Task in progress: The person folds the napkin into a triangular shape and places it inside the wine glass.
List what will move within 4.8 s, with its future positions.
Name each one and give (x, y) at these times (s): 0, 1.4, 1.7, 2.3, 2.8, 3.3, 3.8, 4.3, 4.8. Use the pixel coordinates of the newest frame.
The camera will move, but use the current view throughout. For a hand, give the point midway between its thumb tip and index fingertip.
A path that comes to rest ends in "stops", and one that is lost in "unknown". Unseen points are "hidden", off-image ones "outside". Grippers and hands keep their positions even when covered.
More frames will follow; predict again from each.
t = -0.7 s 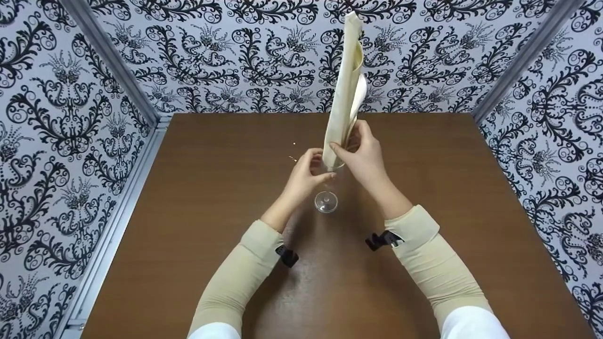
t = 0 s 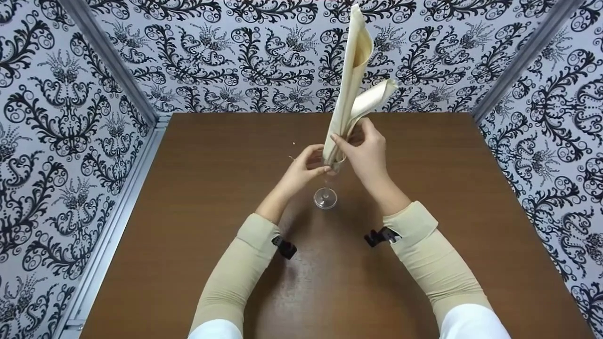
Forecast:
cream cloth napkin: (347, 105) (333, 123) (332, 130) (330, 134) (329, 134) (330, 132) (329, 133) (329, 132) (331, 129)
right hand: (341, 133) (341, 142) (342, 145) (340, 143) (340, 138) (342, 138) (340, 141) (341, 139) (342, 133)

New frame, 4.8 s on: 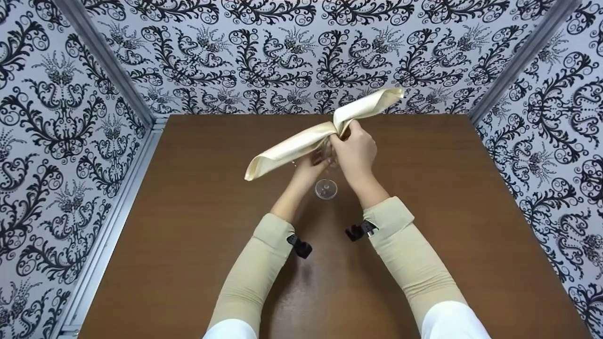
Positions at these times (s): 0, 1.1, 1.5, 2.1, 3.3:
left hand: (330, 153) (326, 157) (321, 167) (307, 174) (288, 172)
right hand: (340, 136) (353, 140) (360, 144) (356, 136) (369, 153)

